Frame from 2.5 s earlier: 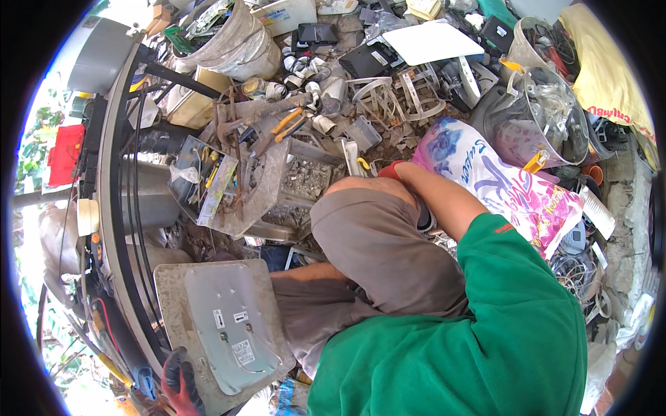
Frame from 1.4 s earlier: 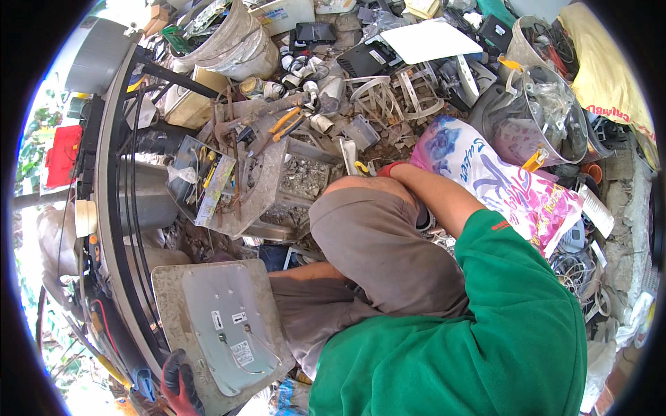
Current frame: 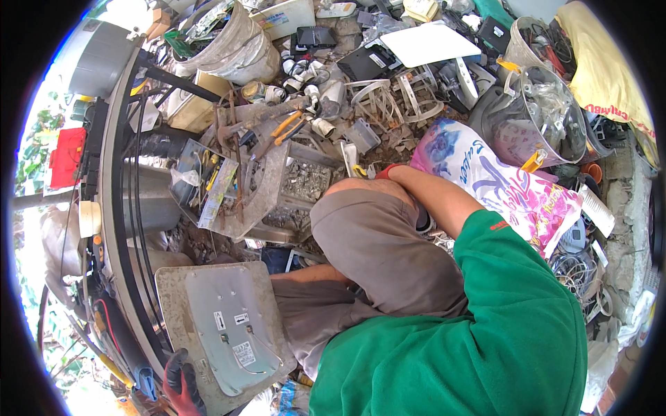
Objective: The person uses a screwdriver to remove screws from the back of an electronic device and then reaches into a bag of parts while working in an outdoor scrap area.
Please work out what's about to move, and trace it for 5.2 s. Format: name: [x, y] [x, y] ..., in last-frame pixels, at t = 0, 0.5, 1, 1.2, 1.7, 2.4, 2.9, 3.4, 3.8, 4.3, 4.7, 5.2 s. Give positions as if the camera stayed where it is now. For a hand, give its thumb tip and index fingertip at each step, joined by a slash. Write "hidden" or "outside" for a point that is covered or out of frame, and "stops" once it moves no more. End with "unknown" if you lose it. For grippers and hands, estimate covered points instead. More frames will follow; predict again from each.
flat grey square antenna panel: [223, 329] [222, 328] [223, 330] [223, 329] [223, 329] [224, 328] [211, 350] [208, 366] [212, 348] [204, 360] stops
yellow and black screwdriver: [361, 173] [365, 163] [371, 163] [371, 160] [413, 155] [444, 173] [460, 155] [342, 374] [291, 376] [244, 391] [245, 399] [246, 399]
right hand: [374, 188]/[375, 188] [376, 193]/[376, 188] [386, 191]/[387, 184] [385, 188]/[387, 182] [398, 178]/[404, 173] [427, 183]/[426, 184] [435, 154]/[428, 141] [367, 363]/[318, 341] [314, 380]/[273, 340] [254, 394]/[228, 371] [247, 401]/[231, 376] [243, 400]/[233, 374]

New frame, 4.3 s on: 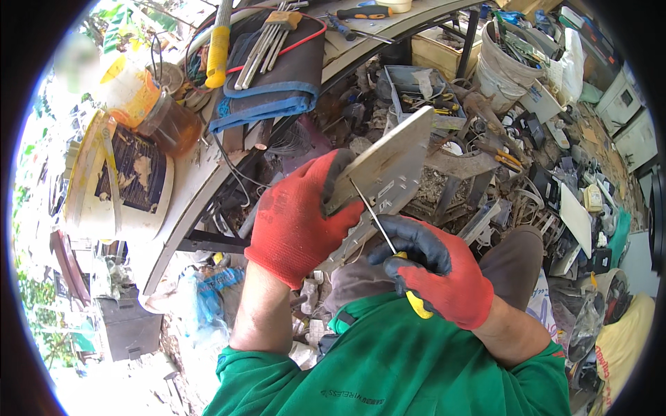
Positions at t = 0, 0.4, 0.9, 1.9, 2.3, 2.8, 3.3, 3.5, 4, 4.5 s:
flat grey square antenna panel: [373, 187] [380, 186] [386, 185] [391, 176] [392, 170] [394, 175] [390, 182] stops
yellow and black screwdriver: [401, 257] [400, 265] [403, 265] [414, 244] [445, 245] [434, 233] [425, 234] [437, 233] [439, 224] [439, 219]
left hand: [351, 209]/[339, 156] [356, 217]/[343, 163] [360, 217]/[349, 165] [372, 218]/[372, 176] [390, 219]/[385, 193] [378, 213]/[378, 151] [370, 213]/[361, 143] [378, 217]/[367, 148] [375, 212]/[364, 143] [372, 207]/[365, 147]
right hand: [399, 270]/[384, 224] [406, 269]/[385, 230] [408, 265]/[387, 231] [420, 263]/[407, 227] [470, 244]/[448, 220] [463, 285]/[458, 239] [451, 277]/[455, 236] [460, 273]/[457, 233] [461, 262]/[460, 229] [453, 253]/[455, 225]

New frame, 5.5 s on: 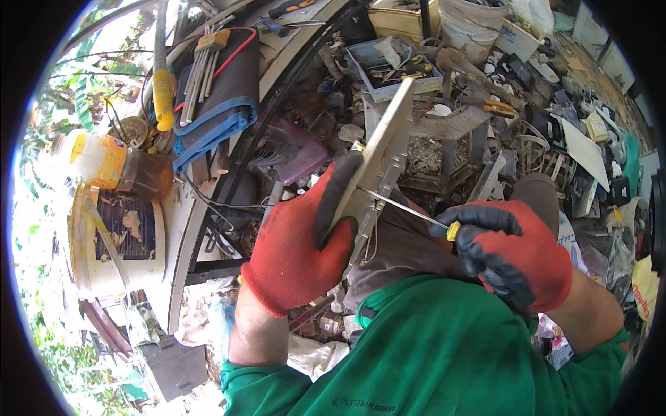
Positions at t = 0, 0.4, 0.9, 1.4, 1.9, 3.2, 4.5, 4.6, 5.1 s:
yellow and black screwdriver: [453, 231] [454, 222] [453, 217] [458, 215] [452, 227] [453, 216] [454, 207] [446, 209] [446, 201]
left hand: [337, 229]/[350, 166] [346, 217]/[350, 154] [343, 218]/[349, 161] [350, 209]/[347, 153] [348, 210]/[345, 154] [344, 209]/[338, 152] [338, 208]/[333, 149] [334, 206]/[330, 148] [335, 198]/[340, 159]
right hand: [466, 240]/[447, 230] [465, 238]/[457, 221] [465, 240]/[467, 212] [468, 235]/[472, 211] [470, 246]/[469, 218] [472, 243]/[474, 211] [468, 231]/[472, 203] [463, 233]/[467, 203] [460, 218]/[465, 199]

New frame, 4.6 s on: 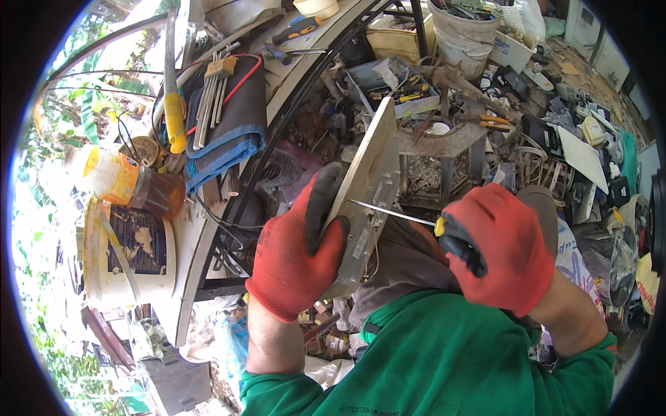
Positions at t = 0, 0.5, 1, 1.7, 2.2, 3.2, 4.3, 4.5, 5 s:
flat grey square antenna panel: [366, 192] [368, 193] [373, 190] [373, 204] [357, 216] [348, 201] [360, 196] [362, 195] [373, 188]
yellow and black screwdriver: [440, 226] [439, 218] [422, 215] [395, 120] [397, 125] [415, 246] [401, 260] [403, 262] [424, 274]
left hand: [336, 227]/[331, 173] [337, 220]/[340, 183] [337, 214]/[339, 184] [342, 209]/[333, 193] [187, 240]/[181, 232] [298, 238]/[284, 209] [328, 224]/[312, 215] [329, 225]/[315, 217] [348, 239]/[327, 231]
right hand: [458, 247]/[459, 219] [453, 233]/[456, 216] [441, 242]/[441, 229] [399, 135]/[386, 97] [401, 144]/[385, 110] [440, 265]/[421, 228] [421, 275]/[401, 246] [421, 269]/[401, 246] [437, 268]/[420, 282]

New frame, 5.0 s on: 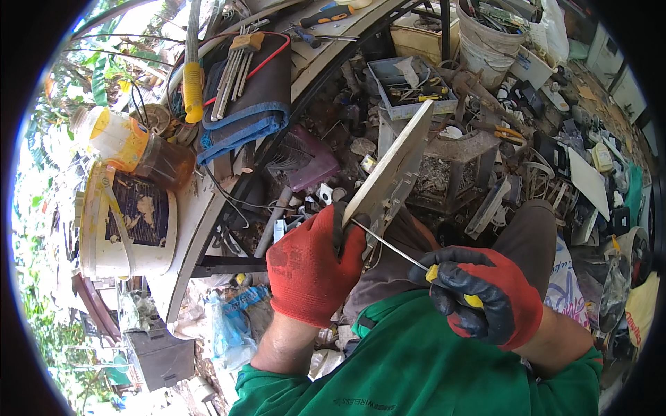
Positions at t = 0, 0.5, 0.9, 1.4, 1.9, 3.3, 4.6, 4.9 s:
yellow and black screwdriver: [432, 272] [436, 277] [423, 263] [428, 255] [420, 263] [428, 254] [436, 251] [450, 266]
left hand: [359, 230]/[338, 219] [360, 230]/[345, 224] [363, 231]/[339, 219] [341, 220]/[333, 207] [365, 229]/[343, 214] [351, 222]/[351, 195] [383, 251]/[371, 209] [388, 256]/[376, 218]
right hand: [446, 268]/[426, 280] [450, 284]/[426, 272] [449, 299]/[432, 275] [473, 262]/[439, 259] [450, 292]/[438, 265] [448, 279]/[439, 235] [453, 276]/[443, 241] [457, 278]/[442, 258]

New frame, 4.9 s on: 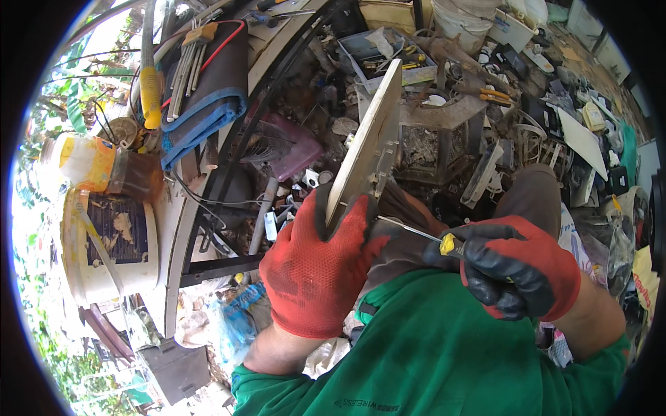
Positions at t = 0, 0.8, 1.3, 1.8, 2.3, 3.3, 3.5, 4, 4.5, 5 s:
yellow and black screwdriver: [447, 244] [452, 249] [454, 239] [451, 237] [470, 233] [462, 238] [459, 240] [465, 232] [470, 241] [477, 247]
left hand: [377, 240]/[357, 199] [386, 245]/[381, 204] [380, 247]/[373, 205] [370, 248]/[361, 208] [380, 248]/[375, 211] [373, 240]/[372, 207] [372, 240]/[373, 207] [376, 234]/[381, 199] [375, 237]/[383, 203] [381, 239]/[389, 210]
right hand: [457, 258]/[438, 236] [465, 270]/[455, 227] [478, 269]/[465, 223] [501, 255]/[474, 238] [521, 239]/[501, 210] [495, 262]/[493, 232] [504, 240]/[473, 233] [493, 262]/[485, 240] [495, 286]/[495, 249] [522, 251]/[493, 240]

